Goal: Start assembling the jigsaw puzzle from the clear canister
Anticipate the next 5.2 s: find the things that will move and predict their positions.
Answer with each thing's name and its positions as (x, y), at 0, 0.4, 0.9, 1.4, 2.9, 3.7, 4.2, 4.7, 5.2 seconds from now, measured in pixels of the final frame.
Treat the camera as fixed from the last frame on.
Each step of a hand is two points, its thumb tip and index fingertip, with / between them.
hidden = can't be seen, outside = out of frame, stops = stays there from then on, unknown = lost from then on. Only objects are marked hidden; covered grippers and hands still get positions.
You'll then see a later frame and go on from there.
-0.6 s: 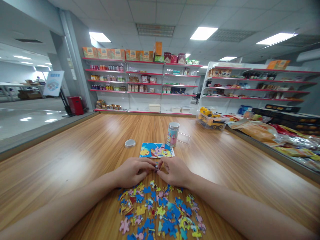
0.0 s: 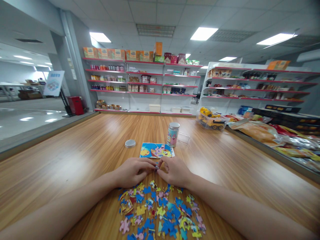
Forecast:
left hand: (147, 173)/(159, 172) (148, 172)/(158, 172) (146, 172)/(159, 172) (147, 170)/(157, 170) (148, 165)/(155, 162) (148, 173)/(157, 171) (147, 173)/(157, 172) (148, 164)/(151, 165) (148, 165)/(151, 166)
right hand: (160, 170)/(159, 167) (160, 170)/(159, 168) (165, 169)/(158, 169) (161, 169)/(158, 167) (163, 162)/(163, 165) (162, 166)/(156, 165) stops

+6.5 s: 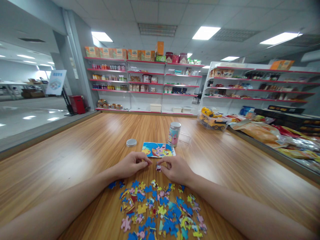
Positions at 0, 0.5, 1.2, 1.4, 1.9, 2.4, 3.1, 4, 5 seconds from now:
left hand: (149, 164)/(152, 166) (148, 165)/(152, 166) (148, 165)/(152, 166) (148, 165)/(152, 167) (147, 166)/(151, 167) (151, 169)/(145, 175) (150, 161)/(141, 172) (150, 176)/(142, 178) (149, 176)/(144, 178)
right hand: (163, 168)/(158, 165) (163, 167)/(158, 165) (167, 163)/(162, 165) (167, 164)/(163, 165) (166, 164)/(163, 165) (166, 164)/(163, 166) (167, 162)/(163, 164) (165, 164)/(162, 166) (163, 171)/(158, 172)

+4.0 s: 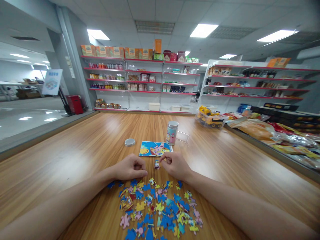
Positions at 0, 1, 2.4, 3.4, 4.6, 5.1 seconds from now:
left hand: (149, 175)/(140, 177) (148, 174)/(143, 177) (146, 178)/(152, 181) (150, 182)/(155, 177) (153, 191)/(157, 189) (159, 199)/(157, 193)
right hand: (163, 162)/(160, 164) (161, 169)/(157, 170) (161, 192)/(157, 186) (165, 166)/(161, 169) (167, 184)/(164, 187) (164, 183)/(161, 184)

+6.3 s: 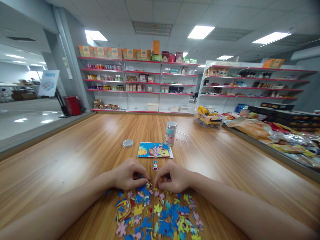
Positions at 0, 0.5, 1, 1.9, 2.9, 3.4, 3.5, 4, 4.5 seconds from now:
blue puzzle piece: hidden (146, 187) (142, 176) stops
left hand: (147, 183)/(149, 184) (144, 187)/(146, 187) (140, 173)/(138, 174) (139, 204)/(129, 187) (134, 212)/(129, 190) (130, 213)/(137, 196) (130, 215)/(139, 198) (132, 216)/(139, 204) (133, 211)/(138, 204)
right hand: (162, 188)/(154, 190) (165, 187)/(160, 191) (162, 188)/(157, 188) (161, 201)/(170, 189) (160, 212)/(171, 190) (160, 208)/(171, 190) (160, 208)/(171, 190) (160, 208)/(170, 190) (159, 202)/(170, 190)

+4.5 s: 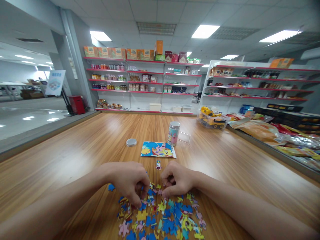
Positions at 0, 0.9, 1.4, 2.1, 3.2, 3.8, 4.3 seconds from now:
blue patterned puzzle piece: (142, 202) (127, 175) hidden hidden hidden hidden hidden
left hand: (137, 208)/(142, 202) (124, 176)/(122, 173) (152, 170)/(146, 171) (154, 188)/(144, 183) (152, 190)/(143, 183) (151, 188)/(142, 184) (153, 192)/(140, 183)
right hand: (163, 200)/(173, 189) (161, 196)/(173, 188) (161, 193)/(173, 186) (167, 191)/(174, 187) (159, 190)/(172, 187) stops

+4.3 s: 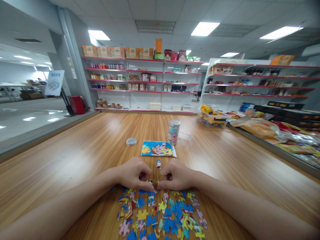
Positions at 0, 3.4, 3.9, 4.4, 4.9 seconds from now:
right hand: (159, 188)/(171, 185) (159, 187)/(172, 185) (159, 187)/(172, 185) (160, 184)/(172, 184) (162, 165)/(169, 170)

